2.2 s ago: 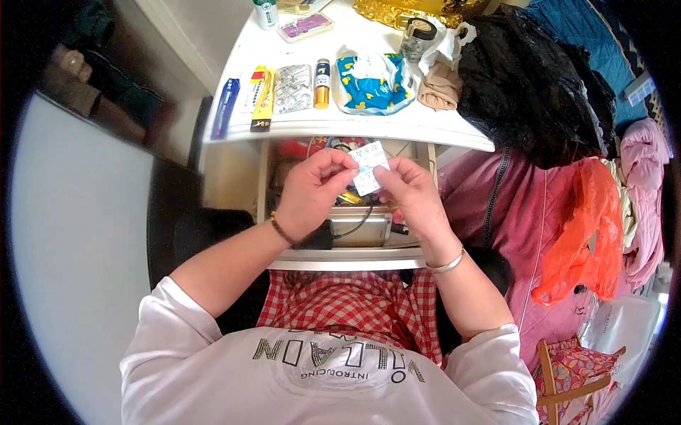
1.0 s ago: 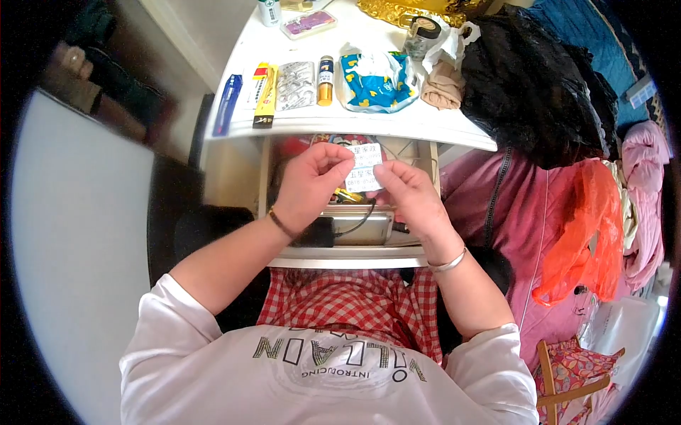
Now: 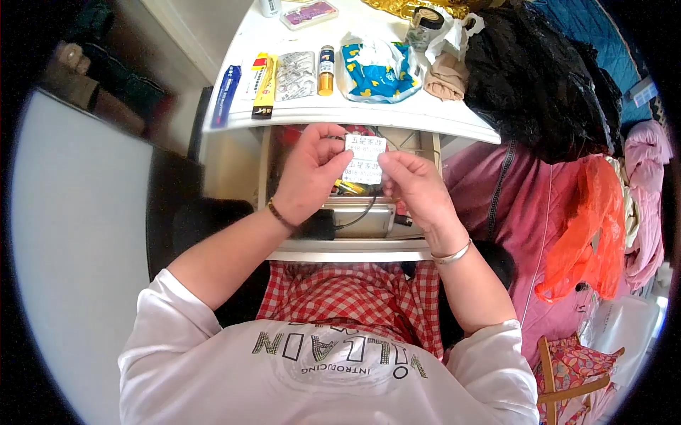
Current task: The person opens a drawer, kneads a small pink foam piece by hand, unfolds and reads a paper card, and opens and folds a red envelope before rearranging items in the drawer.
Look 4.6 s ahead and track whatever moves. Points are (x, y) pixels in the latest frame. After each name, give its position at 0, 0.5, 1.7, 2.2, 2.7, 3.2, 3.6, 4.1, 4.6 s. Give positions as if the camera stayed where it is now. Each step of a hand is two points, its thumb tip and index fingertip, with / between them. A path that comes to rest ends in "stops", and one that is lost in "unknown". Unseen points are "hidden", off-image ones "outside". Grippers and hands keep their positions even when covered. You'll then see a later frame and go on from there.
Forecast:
small white and blue paper card: (364, 159) (366, 159) (363, 160) (362, 161) (361, 161) (366, 162) (367, 166) (544, 94) (605, 96)
red printed envelope: (293, 134) (293, 134) (293, 134) (293, 134) (293, 134) (293, 134) (293, 134) (293, 134) (334, 141)
left hand: (351, 155)/(349, 137) (349, 153)/(346, 140) (354, 159)/(355, 144) (358, 160)/(364, 161) (357, 159)/(363, 162) (355, 160)/(362, 161) (349, 167)/(362, 161) (337, 148)/(348, 140) (343, 183)/(351, 154)
right hand: (383, 158)/(375, 167) (383, 157)/(376, 167) (381, 159)/(374, 170) (379, 161)/(373, 172) (379, 160)/(374, 171) (378, 163)/(373, 157) (389, 156)/(377, 156) (568, 125)/(581, 116) (414, 160)/(412, 143)

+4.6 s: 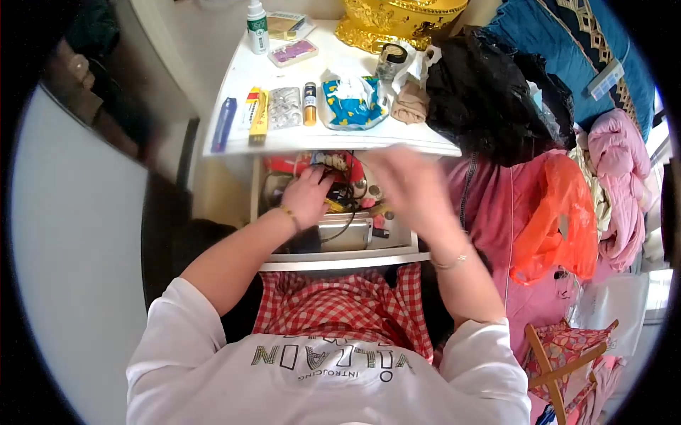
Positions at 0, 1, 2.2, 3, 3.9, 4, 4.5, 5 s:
red printed envelope: (317, 165) (310, 171) (300, 174) (307, 172) (313, 173) stops
tangled black cable: (345, 197) (346, 206) (345, 211) stops
left hand: (326, 202)/(331, 176) (322, 219)/(333, 194) (327, 233)/(338, 203) (330, 227)/(339, 199) (325, 222)/(329, 194) stops
right hand: (384, 172)/(381, 158) (363, 166)/(362, 157) (332, 175)/(332, 165) (346, 169)/(352, 156) (345, 175)/(355, 167) (350, 170)/(364, 162) (367, 169)/(370, 167) (367, 171)/(370, 166)

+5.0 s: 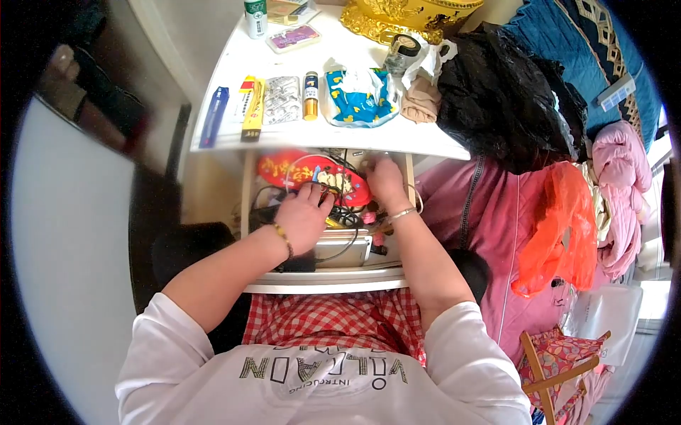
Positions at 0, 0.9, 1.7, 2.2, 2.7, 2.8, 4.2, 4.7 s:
right hand: (367, 169)/(370, 163) (374, 179)/(371, 179) outside outside outside outside (373, 159)/(376, 163) (371, 158)/(373, 156)

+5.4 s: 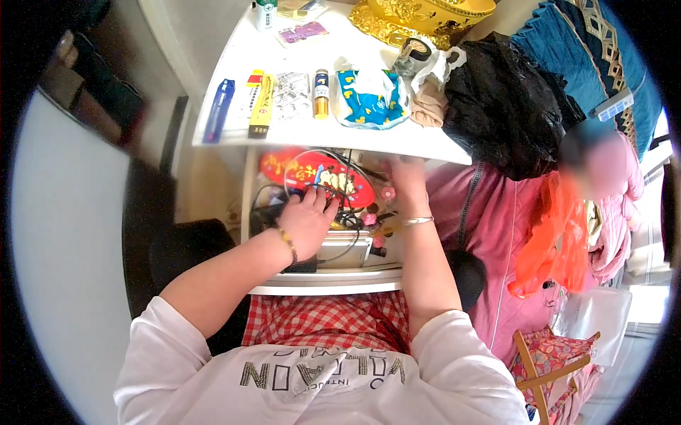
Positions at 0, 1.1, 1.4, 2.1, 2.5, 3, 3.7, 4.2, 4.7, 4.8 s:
red printed envelope: (316, 175) (316, 175) (316, 175) (293, 179) (316, 195) (313, 194) stops
tangled black cable: hidden (353, 220) (349, 216) (340, 227) stops
right hand: (386, 155)/(388, 155) (570, 94)/(573, 89) (472, 150)/(474, 138) (333, 200)/(331, 174) (347, 166)/(343, 157) (342, 167)/(343, 166) (356, 163)/(358, 157) (350, 160)/(350, 158) stops

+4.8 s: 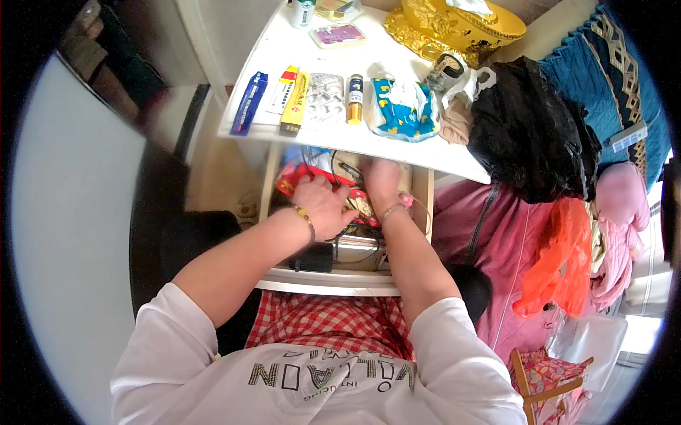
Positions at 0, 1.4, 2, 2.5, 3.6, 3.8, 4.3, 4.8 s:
left hand: (352, 212)/(341, 188) (351, 217)/(341, 191) (352, 218)/(341, 192) (355, 220)/(346, 192) (352, 220)/(342, 192) (352, 219)/(342, 192) (351, 219)/(342, 193) (348, 226)/(342, 193)
right hand: (373, 161)/(372, 164) (373, 156)/(373, 153) (380, 147)/(373, 149) (480, 182)/(469, 180) (384, 175)/(380, 171) (373, 175)/(369, 171) (374, 150)/(371, 151) (377, 154)/(375, 157)

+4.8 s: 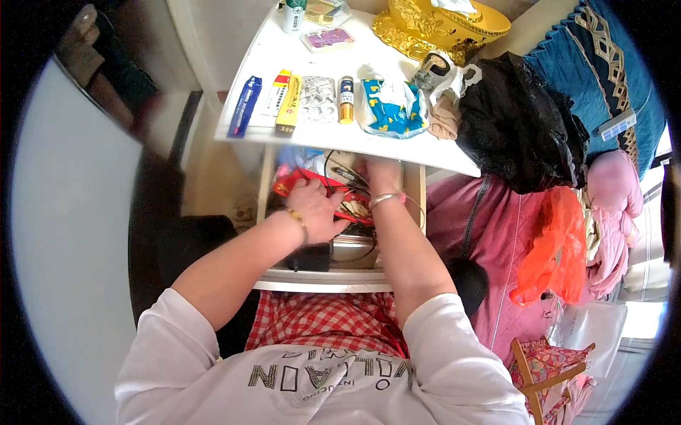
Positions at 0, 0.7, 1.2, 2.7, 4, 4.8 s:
red printed envelope: (328, 194) (333, 199) (335, 199) (334, 202) (341, 196) (351, 195)
left hand: (343, 224)/(336, 192) (344, 225)/(338, 195) (343, 225)/(337, 195) (338, 225)/(335, 210) (338, 196)/(341, 173) (321, 194)/(336, 175)
right hand: (368, 154)/(366, 157) (375, 171)/(380, 164) (372, 174)/(375, 167) (368, 186)/(369, 180) (381, 174)/(385, 168) (392, 170)/(399, 164)

